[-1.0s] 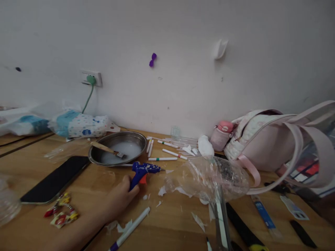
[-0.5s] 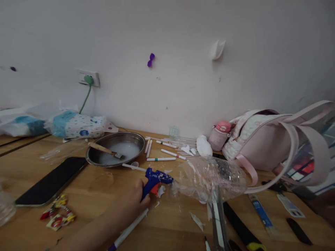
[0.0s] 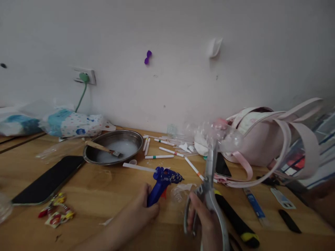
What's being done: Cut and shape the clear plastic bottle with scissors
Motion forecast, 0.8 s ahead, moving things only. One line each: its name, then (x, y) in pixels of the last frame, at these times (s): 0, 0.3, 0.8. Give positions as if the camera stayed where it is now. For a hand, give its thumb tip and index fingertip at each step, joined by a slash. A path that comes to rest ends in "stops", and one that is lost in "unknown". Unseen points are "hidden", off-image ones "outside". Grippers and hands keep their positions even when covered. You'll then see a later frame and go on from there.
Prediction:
blue hot glue gun: (162, 181) (156, 183) (159, 189)
large silver scissors: hidden (195, 180) (186, 183)
clear plastic bottle: hidden (199, 132) (189, 133)
left hand: (158, 203)/(153, 199) (163, 193)/(160, 203) (158, 211)/(161, 204)

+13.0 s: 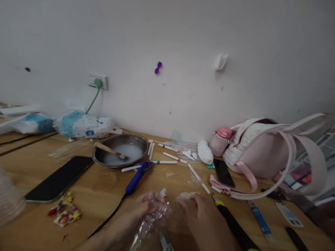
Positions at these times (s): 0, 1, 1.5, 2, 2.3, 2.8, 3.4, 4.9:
cut clear plastic bottle piece: (187, 202) (195, 193) (215, 195) (214, 208) (217, 204) (229, 186) (211, 190) (202, 196)
right hand: (182, 207)/(189, 207) (202, 183)/(193, 190) (221, 187)/(203, 193) (215, 191)/(199, 207) (218, 190)/(201, 202) (235, 187)/(221, 180) (218, 187)/(220, 180) unknown

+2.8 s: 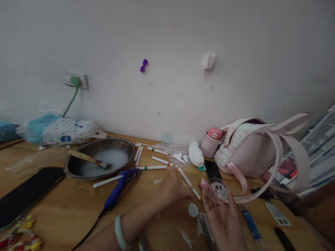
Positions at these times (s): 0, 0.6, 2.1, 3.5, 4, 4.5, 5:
cut clear plastic bottle piece: (219, 190) (200, 197) (190, 204) (190, 198) (191, 199) (193, 200) (195, 201)
left hand: (189, 197)/(177, 169) (193, 228)/(195, 206) (186, 224)/(196, 188) (189, 212)/(185, 202) (190, 211)/(189, 202) (193, 208)/(191, 202) (195, 219)/(192, 200)
right hand: (224, 191)/(211, 183) (207, 194)/(209, 185) unknown

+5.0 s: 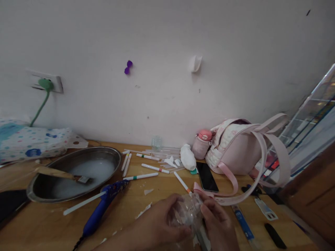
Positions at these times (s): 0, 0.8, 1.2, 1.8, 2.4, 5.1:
cut clear plastic bottle piece: (187, 212) (191, 212) (191, 210) (191, 202) (191, 203) (169, 192)
left hand: (188, 234)/(185, 210) outside/(185, 195) (189, 213)/(187, 200) (180, 202)/(181, 190) (176, 202)/(181, 191) (170, 249)/(171, 214)
right hand: (201, 205)/(199, 207) (210, 200)/(206, 194) (209, 197)/(204, 191) (216, 197)/(212, 193) (213, 195)/(202, 189) (192, 221)/(188, 210)

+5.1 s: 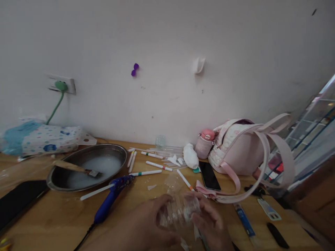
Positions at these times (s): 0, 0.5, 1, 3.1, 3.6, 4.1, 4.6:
clear plastic bottle: (177, 213) (172, 228) (167, 237) (180, 227) (180, 228) (181, 228) (181, 237)
left hand: (173, 237)/(174, 207) (172, 230)/(177, 226) unknown
right hand: (194, 213)/(190, 203) (196, 228)/(194, 208) outside/(191, 222) (195, 224)/(195, 222) (194, 215)/(193, 219) (195, 218)/(194, 221) (195, 234)/(193, 235)

